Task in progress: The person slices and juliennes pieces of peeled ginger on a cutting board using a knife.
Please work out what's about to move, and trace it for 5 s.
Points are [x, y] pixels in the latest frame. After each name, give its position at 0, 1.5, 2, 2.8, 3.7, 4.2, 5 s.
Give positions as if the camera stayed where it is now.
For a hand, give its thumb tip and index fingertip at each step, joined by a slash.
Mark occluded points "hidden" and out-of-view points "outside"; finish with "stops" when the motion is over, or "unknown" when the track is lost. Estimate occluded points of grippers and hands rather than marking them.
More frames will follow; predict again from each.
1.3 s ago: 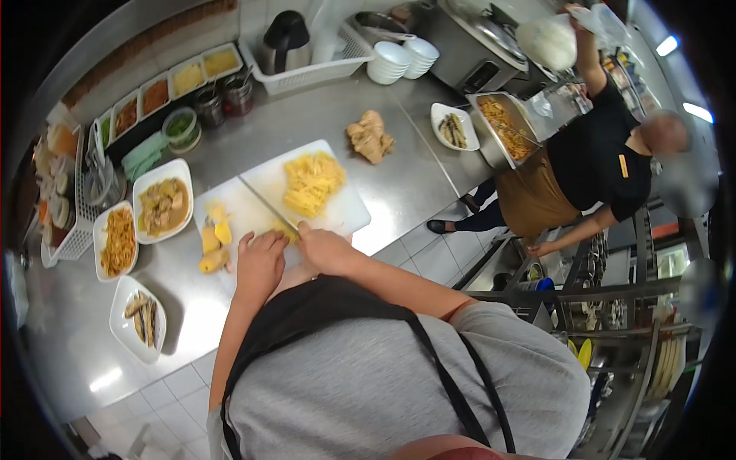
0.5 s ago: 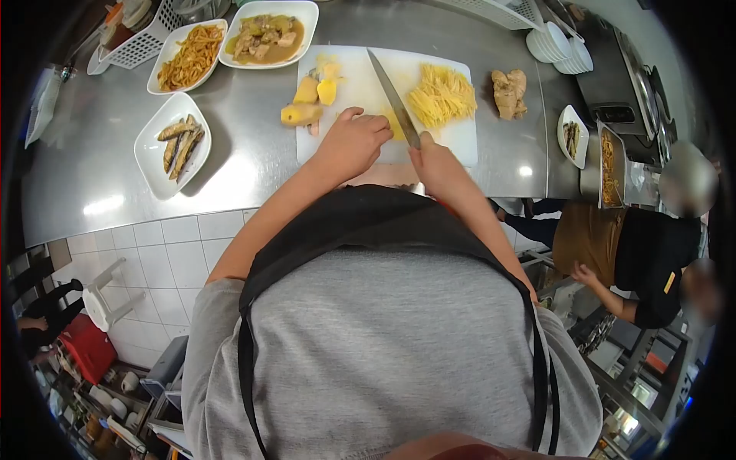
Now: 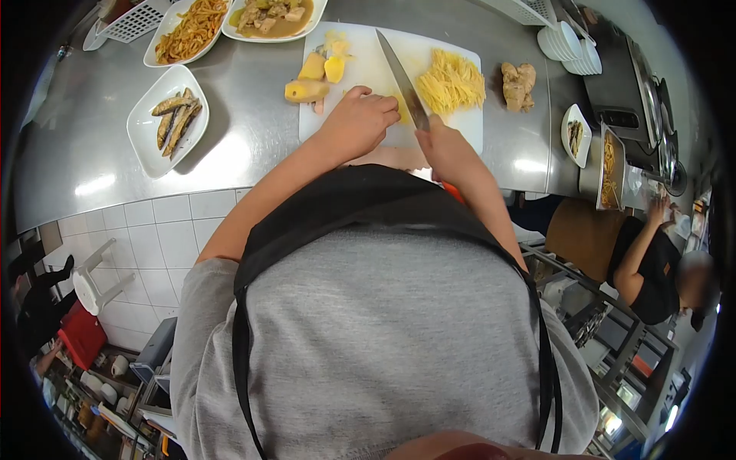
orange-handled knife: [406, 87] [401, 87] [397, 87] [394, 89] [386, 87] stops
right hand: [416, 132]/[427, 137] [408, 132]/[420, 134] [406, 130]/[418, 131] [411, 132]/[418, 132] [406, 132]/[413, 132] stops

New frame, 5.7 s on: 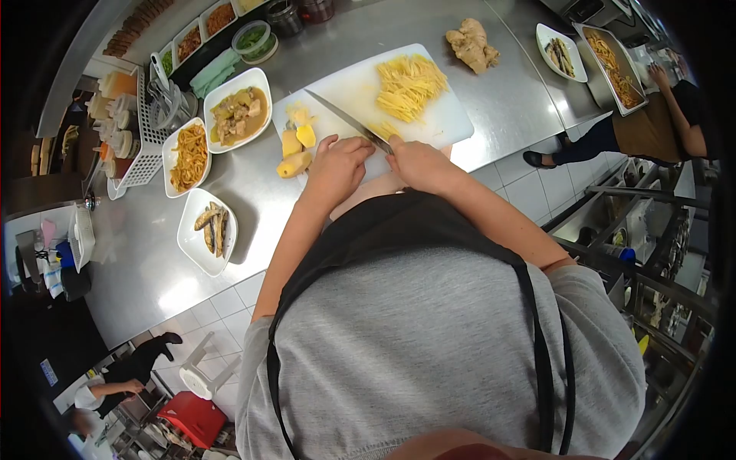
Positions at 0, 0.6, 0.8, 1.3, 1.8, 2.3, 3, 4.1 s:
orange-handled knife: [357, 125] [403, 59] [400, 70] [374, 110] [347, 93] stops
small stack of ginger slices: [383, 131] [411, 101] [415, 104] hidden hidden hidden hidden hidden
left hand: [360, 165]/[372, 152] [381, 121]/[388, 113] [400, 82]/[399, 77] [410, 100]/[413, 91] [362, 104]/[366, 83] [358, 132]/[361, 123] [569, 109]/[571, 108] [584, 79]/[583, 78]
right hand: [389, 156]/[398, 151] [443, 98]/[450, 79] [448, 105]/[451, 82] [421, 140]/[422, 121] [378, 136]/[378, 98] [541, 181]/[549, 178] [548, 172]/[548, 175] [636, 86]/[625, 83]

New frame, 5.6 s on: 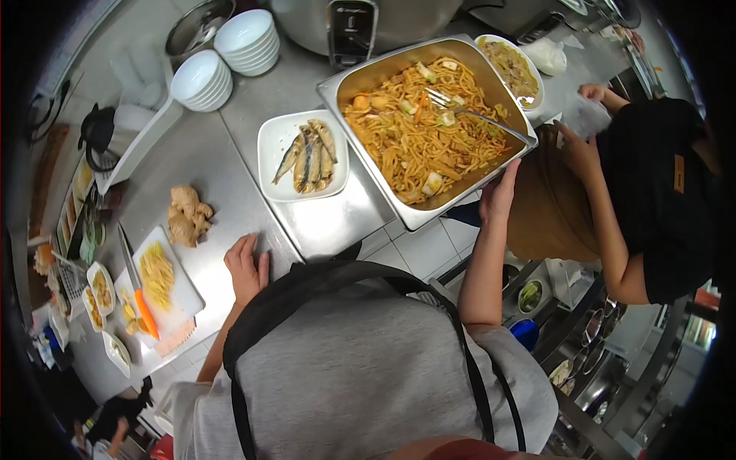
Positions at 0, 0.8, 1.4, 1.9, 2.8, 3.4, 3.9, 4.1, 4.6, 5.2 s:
orange-handled knife: [136, 284] [136, 284] [136, 284] [138, 284] [160, 304] [160, 290] [160, 288] [160, 287] [159, 288] [156, 304]
peeled ginger wedge: [146, 325] [146, 325] [146, 325] [146, 325] [151, 324] [117, 304] [118, 292] stops
left hand: [263, 255]/[251, 236] [228, 294]/[216, 286] [137, 356]/[131, 354] [145, 360]/[141, 360] [152, 338]/[137, 323] [111, 314]/[114, 311] [110, 306]/[103, 297] [120, 324]/[116, 318] [138, 337]/[131, 329] [118, 328]/[127, 318]
right hand: [524, 164]/[509, 150] [350, 294]/[357, 294] [150, 342]/[146, 333] [139, 319]/[139, 305] [176, 341]/[170, 323] [178, 327]/[173, 311] [178, 325]/[173, 309] [177, 327]/[175, 309] [174, 328]/[174, 310] [172, 340]/[169, 324]

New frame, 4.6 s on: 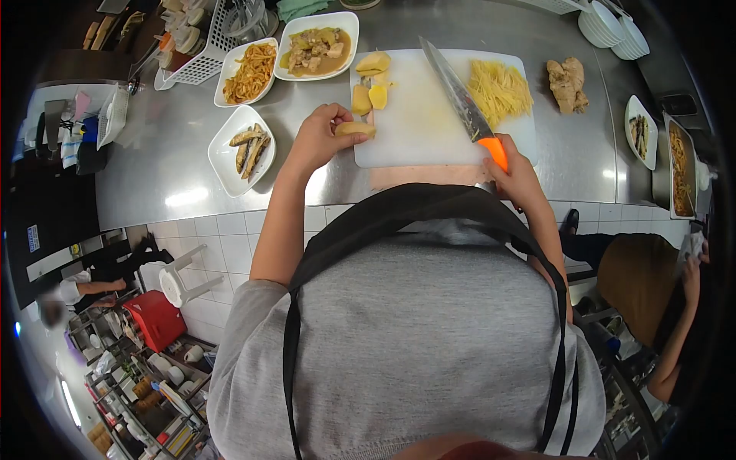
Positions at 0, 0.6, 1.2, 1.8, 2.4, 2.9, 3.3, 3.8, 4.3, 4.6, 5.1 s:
orange-handled knife: [466, 106] [457, 118] [461, 123] [466, 120] [470, 101] [443, 127] [447, 139] [430, 119] [478, 101] [462, 106] [462, 116]
long peeled ginger piece: [354, 129] [391, 101] [404, 111] [427, 111] [436, 112] [411, 92] [397, 99] [365, 115] [418, 127] stops
left hand: [363, 137]/[349, 120] [369, 94]/[400, 95] [395, 100]/[412, 102] [428, 106]/[421, 94] [442, 122]/[438, 92] [419, 112]/[409, 83] [401, 120]/[393, 88] [379, 124]/[367, 94] [426, 131]/[430, 100] [396, 94]/[380, 68] [371, 89]/[360, 57]
right hand: [486, 161]/[493, 142] [488, 173]/[493, 152] [490, 173]/[496, 156] [490, 171]/[497, 155] [481, 161]/[489, 143] [489, 187]/[480, 155] [492, 195]/[480, 162] [470, 172]/[460, 140] [494, 158]/[498, 125] [496, 163]/[496, 130] [500, 172]/[494, 138]

